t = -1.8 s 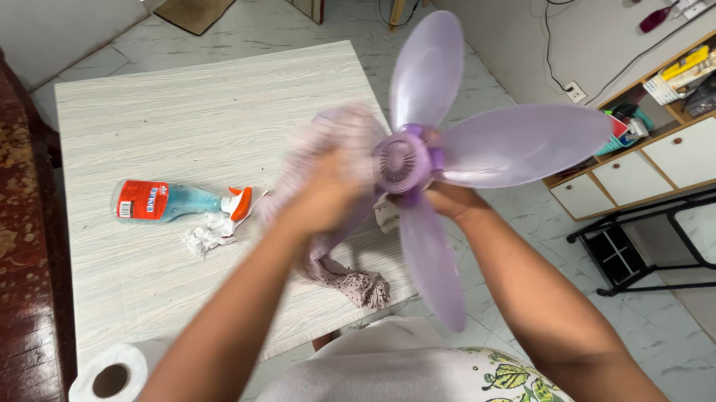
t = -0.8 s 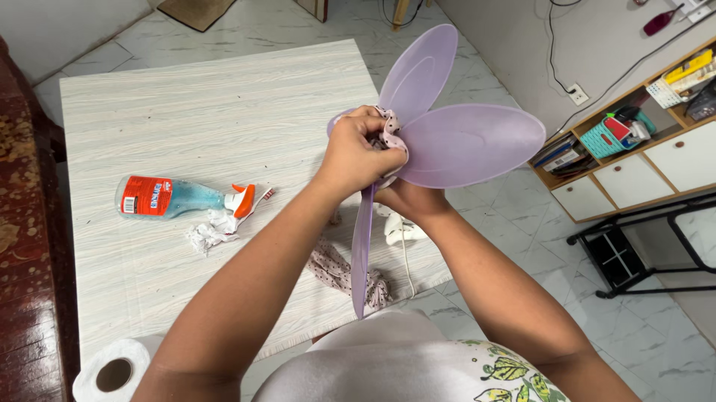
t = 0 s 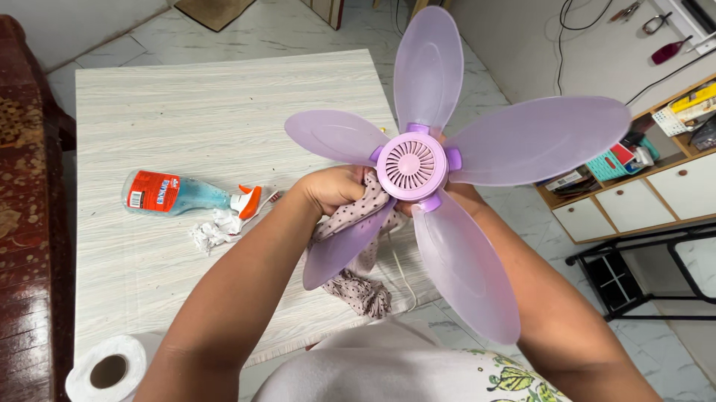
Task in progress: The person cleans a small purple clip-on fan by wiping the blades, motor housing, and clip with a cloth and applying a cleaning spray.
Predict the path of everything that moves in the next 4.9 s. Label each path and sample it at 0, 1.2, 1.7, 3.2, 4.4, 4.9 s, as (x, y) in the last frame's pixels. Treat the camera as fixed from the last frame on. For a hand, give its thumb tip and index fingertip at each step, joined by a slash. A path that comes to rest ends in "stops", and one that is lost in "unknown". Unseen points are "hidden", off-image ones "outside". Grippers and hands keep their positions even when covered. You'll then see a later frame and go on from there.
purple clip-on fan: (412, 166) (433, 165) (456, 128) (450, 143) (409, 172) (414, 167)
pink polka-dot cloth: (358, 218) (361, 232) (286, 235) (297, 238) (392, 206) (397, 217)
left hand: (379, 205)/(403, 191) (372, 230)/(386, 231) (284, 200)/(286, 204) (287, 198)/(297, 201) (390, 211)/(394, 184) (387, 230)/(394, 202)
right hand: (382, 191)/(395, 145) (402, 179)/(417, 137) (416, 147)/(438, 106) (438, 147)/(427, 142) (390, 181)/(391, 158) (398, 175)/(401, 153)

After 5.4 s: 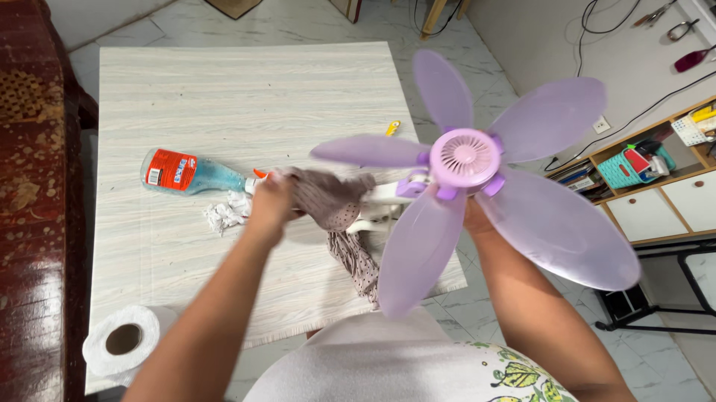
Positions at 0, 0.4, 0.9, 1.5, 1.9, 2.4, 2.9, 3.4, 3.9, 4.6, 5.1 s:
purple clip-on fan: (464, 159) (562, 127) (536, 163) (489, 168) (440, 169) (417, 174) (410, 170) (474, 130) (411, 143) (415, 139) (451, 119)
pink polka-dot cloth: (333, 210) (257, 201) (289, 241) (284, 226) (365, 209) (381, 210) (377, 208) (350, 259) (299, 191) (346, 184) (293, 199)
left hand: (293, 178)/(299, 186) (157, 121)/(206, 120) (263, 241)/(251, 236) (256, 239)/(263, 233) (381, 215)/(393, 201) (397, 201)/(404, 198) (385, 206)/(393, 200) (357, 238)/(373, 234) (382, 174)/(377, 179) (339, 187)/(334, 186) (283, 169)/(311, 186)
right hand: (447, 154)/(450, 139) (532, 134)/(535, 128) (510, 163)/(515, 157) (471, 167)/(486, 151) (421, 171)/(439, 139) (386, 178)/(405, 138) (382, 178)/(403, 135) (457, 130)/(481, 104) (396, 165)/(432, 129) (393, 171)/(423, 116) (407, 155)/(446, 97)

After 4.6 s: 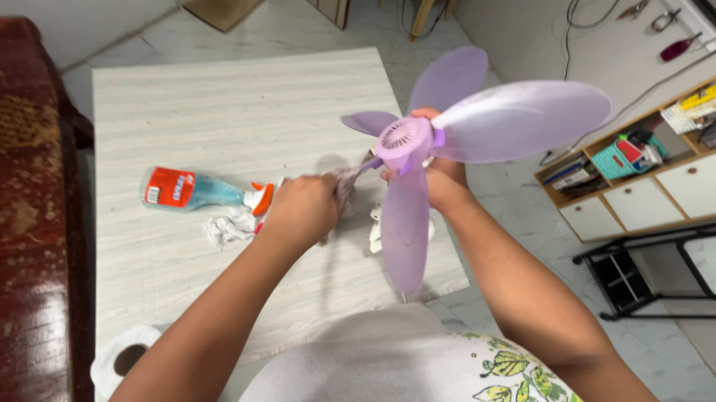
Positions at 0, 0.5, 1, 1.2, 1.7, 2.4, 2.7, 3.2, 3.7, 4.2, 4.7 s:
purple clip-on fan: (406, 142) (441, 119) (389, 137) (390, 131) (402, 99) (349, 123) (340, 125) (367, 95) (345, 117) (350, 130) (340, 130)
pink polka-dot cloth: (341, 190) (290, 208) (359, 185) (364, 186) (376, 237) (341, 200) (338, 204) (314, 256) (307, 136) (306, 140) (299, 147)
left hand: (334, 193)/(329, 192) (278, 179)/(307, 194) (374, 177)/(383, 175) (383, 186)/(390, 184) (374, 218)/(388, 203) (346, 169)/(351, 171) (343, 179)/(349, 180) (310, 220)/(316, 218) (355, 151)/(342, 137) (350, 160)/(349, 120) (342, 148)/(330, 123)
right hand: (387, 174)/(413, 119) (400, 157)/(435, 98) (368, 172)/(390, 119) (363, 165)/(387, 114) (380, 110)/(416, 79) (342, 144)/(354, 109) (329, 138)/(338, 105) (349, 109)/(372, 74) (328, 144)/(320, 77) (348, 139)/(319, 91) (339, 143)/(318, 80)

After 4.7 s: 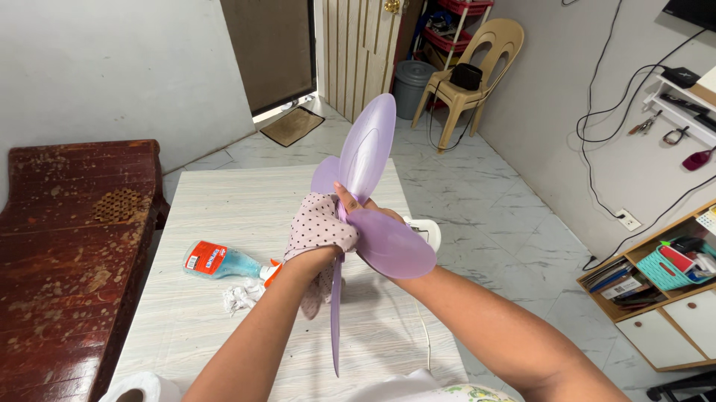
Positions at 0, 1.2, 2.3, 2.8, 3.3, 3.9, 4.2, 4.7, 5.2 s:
purple clip-on fan: (352, 218) (351, 248) (339, 195) (368, 176) (394, 157) (375, 164) (350, 182) (347, 173) (444, 118)
pink polka-dot cloth: (318, 231) (309, 243) (311, 213) (294, 267) (325, 251) (345, 242) (339, 241) (351, 262) (339, 269)
left hand: (353, 233)/(346, 212) (334, 237)/(339, 226) (332, 230)/(324, 214) (312, 266)/(316, 262) (336, 224)/(336, 202) (367, 257)/(363, 243) (374, 242)/(373, 227) (369, 213)/(371, 208) (347, 265)/(345, 243)
right hand: (352, 229)/(337, 180) (342, 233)/(335, 204) (325, 200)/(316, 154) (356, 181)/(367, 132) (403, 138)/(403, 117) (387, 149)/(376, 128) (365, 172)/(355, 147) (355, 198)/(360, 173) (446, 136)/(444, 134)

